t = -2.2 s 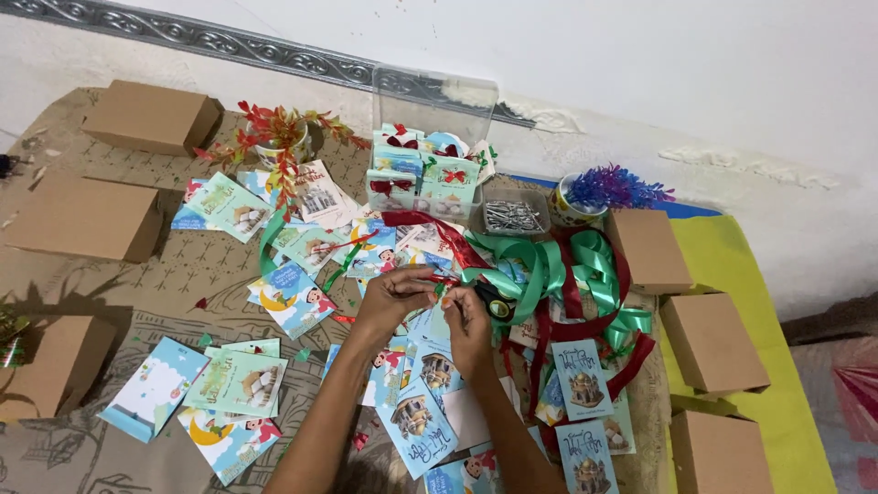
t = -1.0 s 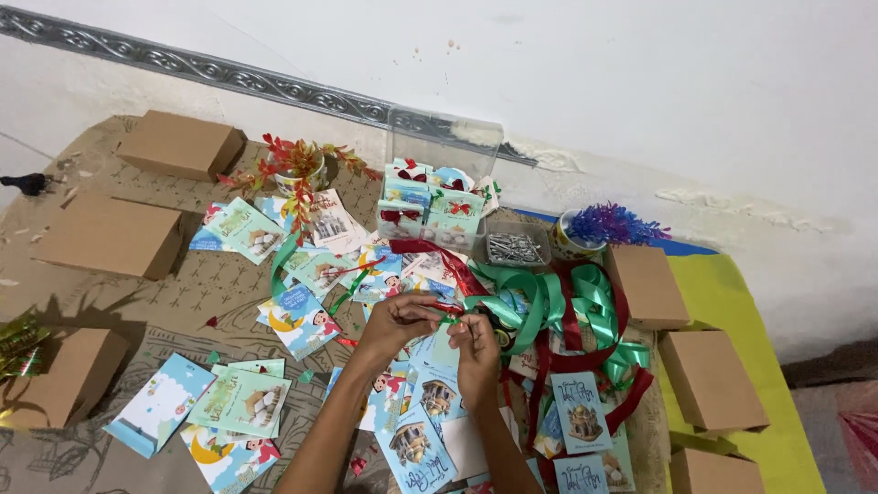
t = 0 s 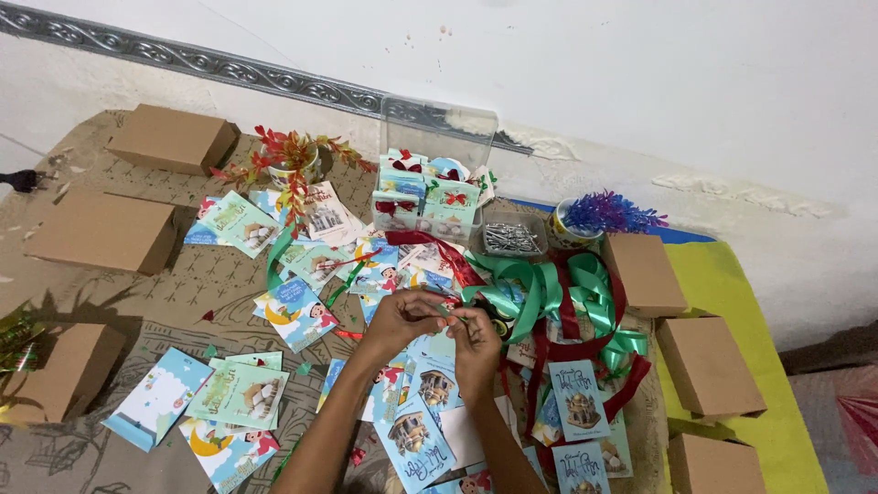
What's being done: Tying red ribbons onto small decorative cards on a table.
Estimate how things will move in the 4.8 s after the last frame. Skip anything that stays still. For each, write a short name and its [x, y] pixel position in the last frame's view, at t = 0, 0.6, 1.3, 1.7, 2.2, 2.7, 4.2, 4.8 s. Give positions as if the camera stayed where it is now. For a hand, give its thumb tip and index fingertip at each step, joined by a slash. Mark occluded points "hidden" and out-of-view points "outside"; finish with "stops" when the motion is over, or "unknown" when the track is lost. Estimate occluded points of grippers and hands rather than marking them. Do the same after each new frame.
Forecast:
small thin green ribbon: [450, 316] [446, 321] [447, 315] [442, 313] [439, 308] [438, 302] [442, 313] [435, 311]
left hand: [445, 322]/[446, 299] [442, 329]/[455, 316] [447, 315]/[447, 308] [443, 315]/[442, 310] [432, 305]/[431, 304] [419, 294]/[415, 291] [436, 329]/[438, 330] [421, 297]/[425, 295]
right hand: [456, 317]/[452, 313] [458, 320]/[457, 321] [454, 319]/[449, 314] [454, 320]/[447, 315] [459, 318]/[451, 321] [474, 313]/[469, 318] [457, 315]/[450, 312] [444, 318]/[440, 328]

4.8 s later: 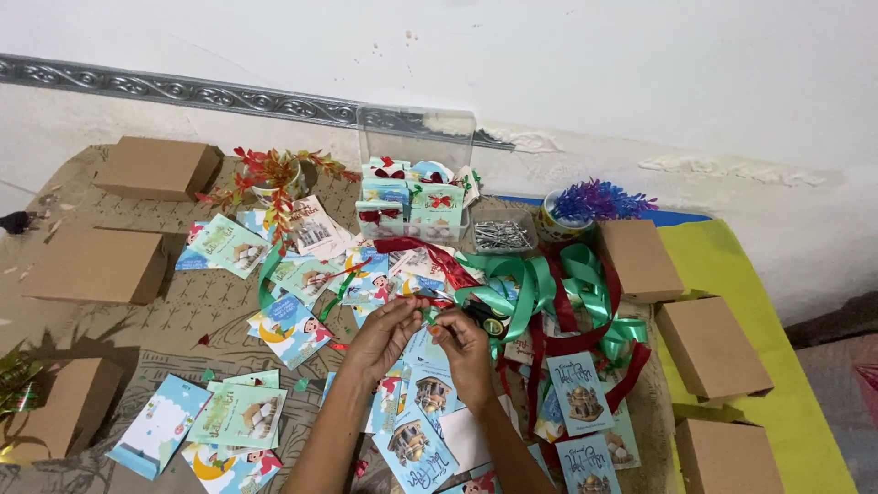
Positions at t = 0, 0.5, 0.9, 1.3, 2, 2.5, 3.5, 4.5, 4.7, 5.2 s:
left hand: [413, 303]/[418, 300] [415, 297]/[416, 301] [422, 306]/[422, 311] [419, 307]/[419, 310] [430, 323]/[423, 313] [433, 317]/[430, 314] [435, 319]/[432, 310] [418, 308]/[417, 303] [422, 311]/[421, 309] [425, 310]/[424, 308]
right hand: [436, 323]/[433, 333] [450, 318]/[455, 329] [453, 314]/[455, 320] [448, 316]/[442, 309] [438, 317]/[442, 316] [446, 319]/[444, 313] [449, 318]/[447, 312] [442, 318]/[437, 324] [447, 315]/[445, 320] [448, 315]/[448, 315]

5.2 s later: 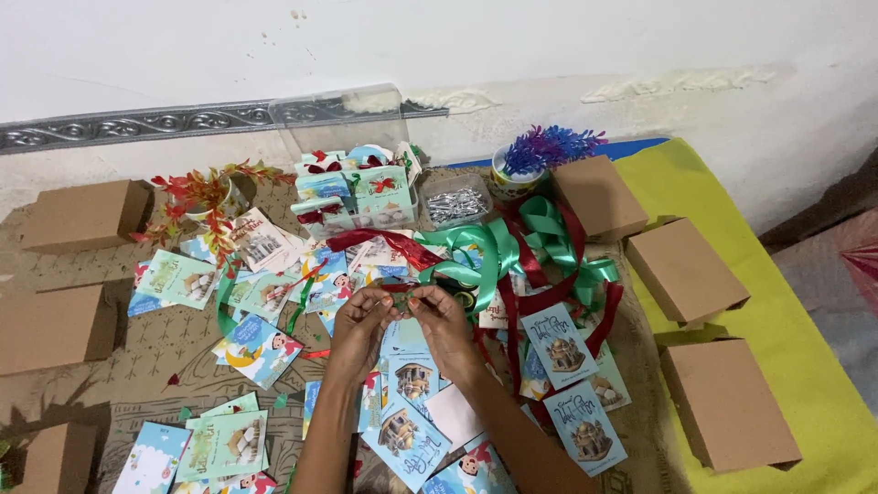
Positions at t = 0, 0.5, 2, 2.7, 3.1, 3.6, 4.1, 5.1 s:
left hand: [388, 301]/[387, 298] [388, 302]/[389, 297] [397, 306]/[398, 297] [396, 309]/[397, 302] [409, 315]/[405, 302] [401, 307]/[400, 298] [398, 309]/[401, 304] [391, 310]/[391, 304]

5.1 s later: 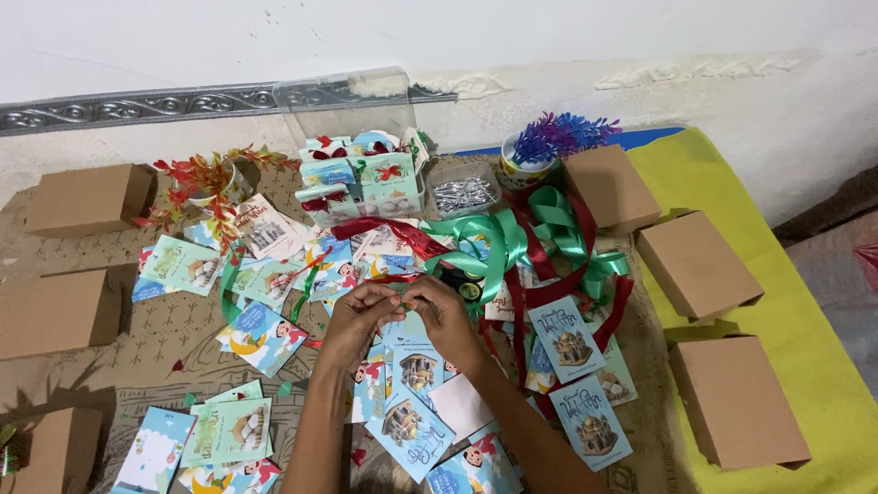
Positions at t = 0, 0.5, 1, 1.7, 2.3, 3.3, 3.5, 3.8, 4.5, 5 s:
small thin green ribbon: [401, 298] [403, 299] [409, 293] [404, 296] [409, 295] [353, 274] hidden hidden hidden hidden
left hand: [395, 301]/[395, 294] [401, 303]/[397, 297] [411, 302]/[410, 294] [403, 299]/[406, 288] [402, 299]/[408, 286] [337, 287]/[340, 270] [344, 290]/[343, 270] [390, 294]/[395, 282] [380, 289]/[388, 289] [356, 284]/[362, 281]
right hand: [413, 291]/[405, 299] [406, 302]/[405, 298] [417, 298]/[413, 293] [415, 296]/[407, 292] [413, 297]/[410, 289] [425, 290]/[413, 274] [429, 288]/[424, 285] [426, 292]/[417, 281] [421, 289]/[408, 285] [456, 282]/[473, 250]

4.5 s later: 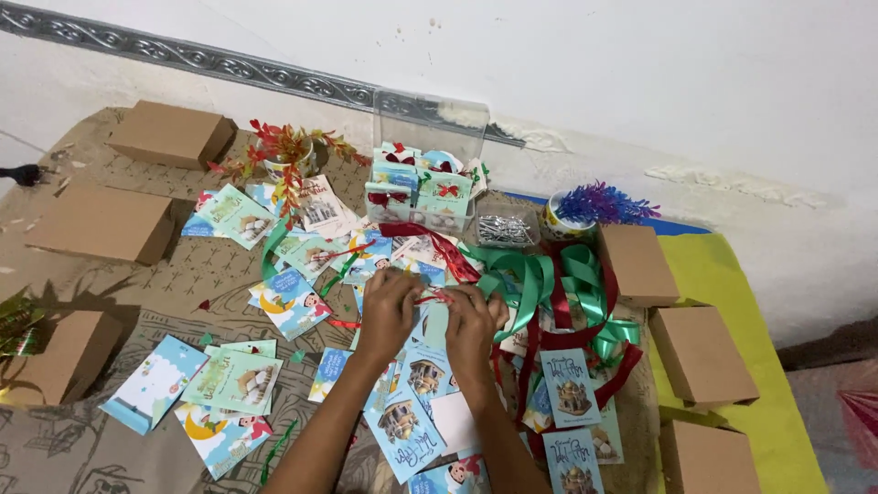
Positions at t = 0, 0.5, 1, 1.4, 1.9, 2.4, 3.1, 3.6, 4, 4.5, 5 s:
left hand: [415, 290]/[422, 292] [396, 278]/[403, 276] [415, 284]/[422, 286] [391, 276]/[401, 279] [436, 318]/[444, 324] [395, 266]/[399, 264] [417, 280]/[421, 276] [424, 286]/[427, 282] [422, 283]/[426, 275] [423, 283]/[424, 279] [435, 298]/[437, 291]
right hand: [451, 301]/[440, 294] [488, 303]/[515, 278] [444, 300]/[455, 273] [430, 307]/[422, 299] [459, 295]/[452, 294] [432, 303]/[430, 309] [462, 290]/[459, 291] [459, 291]/[463, 298] [438, 302]/[437, 297] [449, 298]/[445, 299] [459, 288]/[459, 299]

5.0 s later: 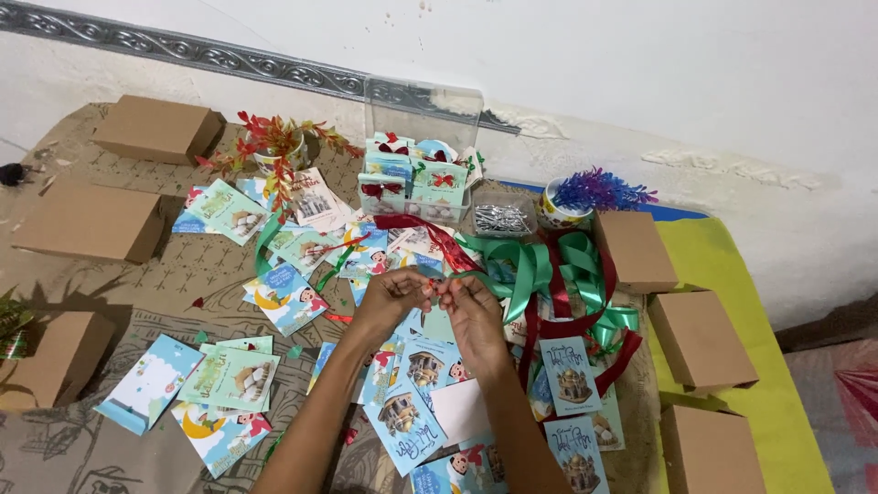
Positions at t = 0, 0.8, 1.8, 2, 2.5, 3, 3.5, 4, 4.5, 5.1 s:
left hand: [431, 290]/[433, 283] [434, 292]/[431, 284] [436, 291]/[440, 286] [430, 305]/[435, 304] [423, 279]/[425, 281] [437, 312]/[440, 304] [434, 284]/[435, 280] [429, 277]/[424, 274] [432, 277]/[429, 279] [429, 288]/[436, 276]
right hand: [456, 279]/[456, 290] [442, 289]/[434, 283] [449, 285]/[449, 277] [448, 284]/[452, 275] [439, 291]/[439, 283] [448, 287]/[449, 277] [437, 290]/[437, 282] stops

